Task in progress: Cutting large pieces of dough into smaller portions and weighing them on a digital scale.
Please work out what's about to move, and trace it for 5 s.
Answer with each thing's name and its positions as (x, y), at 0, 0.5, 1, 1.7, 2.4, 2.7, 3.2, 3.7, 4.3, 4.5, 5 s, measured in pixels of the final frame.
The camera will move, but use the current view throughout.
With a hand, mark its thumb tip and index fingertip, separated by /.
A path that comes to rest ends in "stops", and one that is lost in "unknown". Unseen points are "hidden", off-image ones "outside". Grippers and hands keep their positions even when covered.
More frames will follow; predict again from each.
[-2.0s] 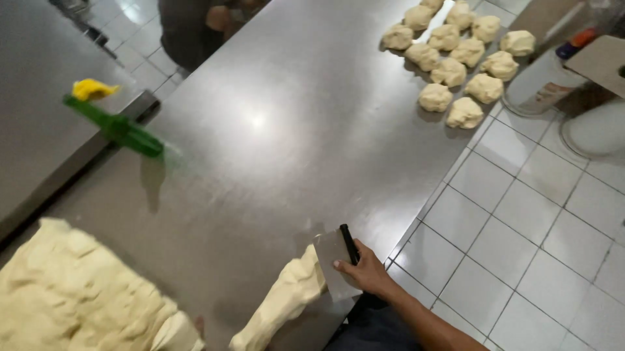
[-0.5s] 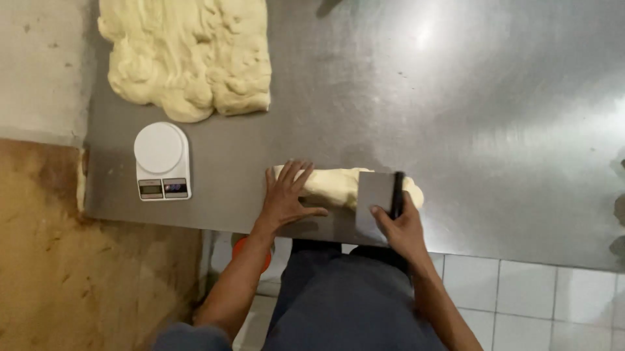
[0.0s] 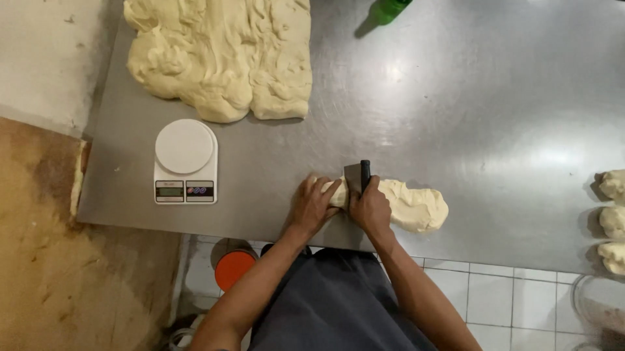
metal dough scraper with black handle: (356, 182) (353, 191) (376, 200) (353, 199) (364, 197) (376, 203) (351, 202) (345, 189) (369, 203) (361, 206) (341, 194)
long strip of dough: (395, 203) (403, 214) (403, 214) (403, 214) (403, 214) (404, 212) (406, 214) (406, 214) (404, 210) (402, 213) (396, 212)
small dough portion: (334, 192) (265, 167) (184, 145) stops
left hand: (338, 214)/(341, 183) (272, 179)/(258, 155) (305, 194)/(301, 178) (341, 215)/(338, 208) (305, 183)/(304, 170) (356, 201)/(352, 192) (336, 209)/(335, 202) (179, 138)/(169, 133) (347, 202)/(347, 196) (339, 205)/(339, 197) (317, 198)/(316, 194)
right hand: (353, 195)/(371, 186) (350, 194)/(355, 192) (374, 200)/(376, 199) (353, 210)/(367, 195) (355, 199)/(364, 194) (371, 204)/(382, 197) (348, 213)/(364, 202) (341, 200)/(358, 192) (362, 206)/(379, 203) (354, 209)/(371, 204) (333, 201)/(353, 197)

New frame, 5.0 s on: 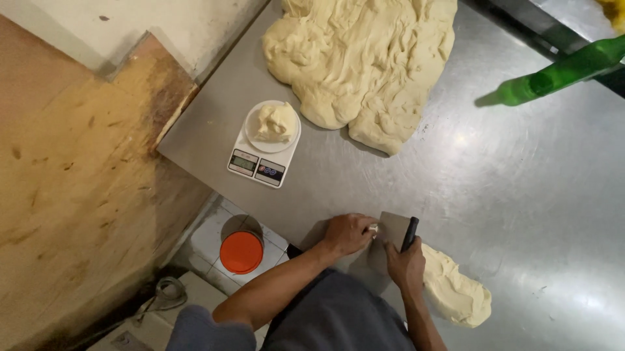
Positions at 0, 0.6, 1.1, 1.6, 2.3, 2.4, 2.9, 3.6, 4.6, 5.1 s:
metal dough scraper with black handle: (396, 235) (394, 228) (393, 237) (395, 241) (424, 248) (428, 250) (408, 256) (424, 269) outside outside
small dough portion: (274, 123) (274, 123) (274, 123) (274, 123) (274, 123) (274, 123) (274, 123) (266, 96) outside outside
left hand: (374, 229)/(374, 224) (293, 118)/(284, 112) (371, 232)/(377, 225) (321, 167)/(318, 162) (388, 247)/(403, 237) (386, 244)/(395, 238) (335, 180)/(331, 151) (330, 133)/(326, 114) outside (575, 320)/(580, 301)
right hand: (386, 239)/(406, 243) (385, 234)/(405, 236) (384, 235)/(402, 242) (386, 238)/(401, 242) (421, 244)/(424, 243) (425, 246)/(430, 245) (400, 256)/(414, 264) (426, 267)/(435, 263) outside outside

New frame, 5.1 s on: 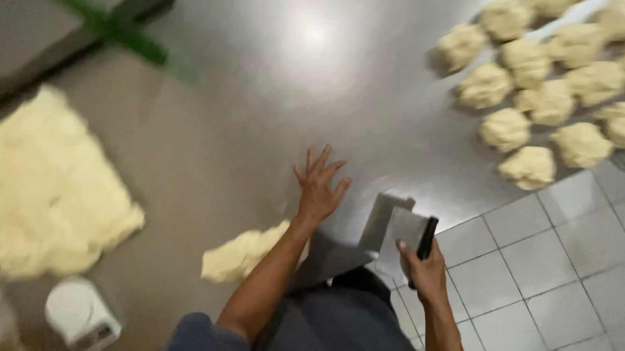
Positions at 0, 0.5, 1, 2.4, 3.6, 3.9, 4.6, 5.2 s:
metal dough scraper with black handle: (408, 242) (235, 259) (222, 249) (173, 266) (129, 327) (131, 337) (134, 327) (130, 335)
long strip of dough: (249, 253) (252, 265) (260, 260) (148, 294) (140, 298) (147, 294) (145, 293) (132, 302)
small dough portion: hidden hidden (195, 280) (32, 334) stops
left hand: (349, 181)/(342, 161) (233, 298)/(208, 261) (201, 294)/(189, 274) (115, 331)/(102, 313) (116, 350)/(110, 340) (125, 346)/(126, 339) outside/(25, 349) (124, 341)/(127, 333)
right hand: (401, 248)/(413, 248) (236, 275)/(249, 255) (223, 263)/(237, 250) (154, 266)/(178, 249) (118, 333)/(134, 317) (126, 344)/(138, 326) (136, 334)/(143, 320) (121, 343)/(137, 324)

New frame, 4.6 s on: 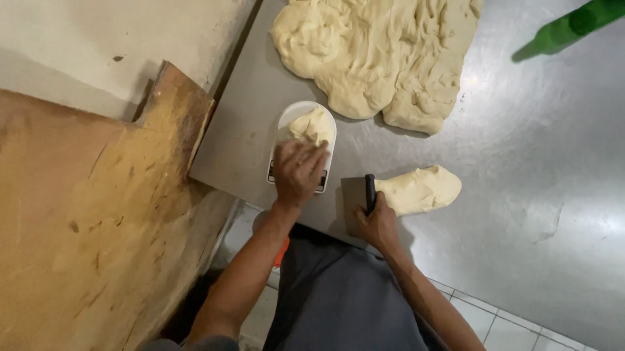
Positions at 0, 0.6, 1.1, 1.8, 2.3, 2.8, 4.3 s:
metal dough scraper with black handle: (357, 200) (380, 211) (372, 207) (392, 201) (417, 204) (458, 228) (386, 186)
small dough portion: (311, 126) (311, 126) (311, 126) (311, 126) (318, 126) (299, 109) (554, 219)
left hand: (328, 157)/(323, 142) (357, 207)/(357, 200) (350, 203)/(349, 200) (340, 176)/(345, 173) (325, 137)/(325, 120) (325, 103)/(304, 88) (367, 190)/(358, 146)
right hand: (356, 208)/(374, 203) (375, 212)/(385, 206) (365, 209)/(380, 209) (386, 201)/(399, 197) (412, 204)/(424, 199) (455, 226)/(459, 224) (386, 196)/(403, 190)

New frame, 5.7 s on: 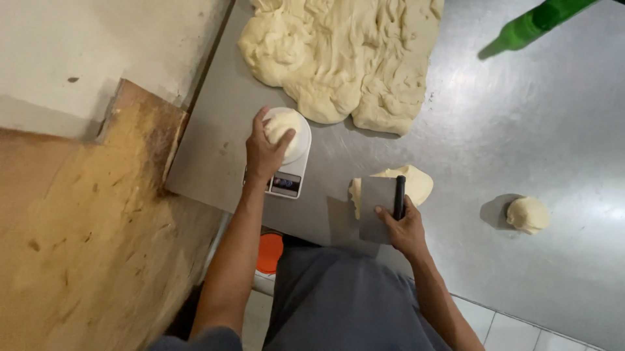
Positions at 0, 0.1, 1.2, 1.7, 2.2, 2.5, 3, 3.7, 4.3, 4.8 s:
metal dough scraper with black handle: (381, 205) (385, 206) (385, 194) (368, 205) (350, 195) (317, 169) (308, 154) (397, 155) (382, 202) (327, 178)
long strip of dough: (402, 186) (402, 186) (402, 186) (395, 191) (390, 191) (390, 191) (390, 191) (378, 197) (400, 188) (389, 192)
small dough portion: (282, 128) (297, 141) (282, 140) (282, 140) (282, 140) (282, 137) (275, 138) stops
left hand: (298, 133)/(272, 110) (306, 149)/(285, 123) (320, 165)/(320, 134) (343, 200)/(345, 187) (294, 167)/(284, 154) (290, 160)/(283, 148) (290, 160)/(290, 152) (344, 196)/(346, 186) (347, 203)/(351, 194) (287, 162)/(285, 154)
right hand: (376, 209)/(387, 200) (378, 209)/(390, 200) (382, 192)/(380, 189) (363, 208)/(375, 201) (346, 200)/(362, 195) (316, 177)/(332, 171) (300, 168)/(314, 162) (388, 154)/(397, 149) (377, 202)/(388, 195) (324, 183)/(337, 178)

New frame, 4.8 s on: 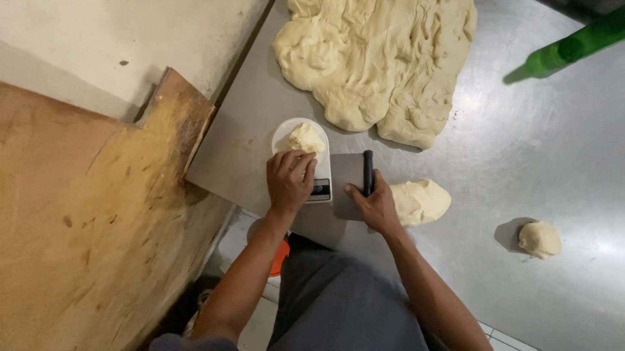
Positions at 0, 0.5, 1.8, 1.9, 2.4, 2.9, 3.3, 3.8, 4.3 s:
metal dough scraper with black handle: (352, 182) (332, 178) (436, 216) (432, 216) (464, 257) (429, 210) (400, 189) (398, 195) (427, 218)
long strip of dough: (417, 202) (417, 202) (417, 202) (417, 202) (417, 202) (414, 202) (434, 197) (434, 197) (415, 194)
small dough portion: (306, 139) (303, 139) (311, 145) (309, 141) (454, 128) (613, 197) stops
small dough portion: hidden hidden hidden hidden hidden hidden (385, 202) (315, 138) (308, 138)
left hand: (315, 163)/(314, 155) (312, 162)/(312, 156) (332, 162)/(311, 125) (329, 152)/(313, 124) (468, 144)/(461, 105) (404, 230)/(403, 184) (379, 221)/(385, 192) (316, 155)/(308, 117) (401, 223)/(396, 209)
right hand: (348, 187)/(361, 183) (324, 179)/(333, 170) (432, 215)/(441, 209) (431, 216)/(438, 212) (465, 254)/(465, 253) (428, 219)/(444, 215) (397, 199)/(413, 195) (394, 201)/(407, 197) (421, 220)/(429, 210)

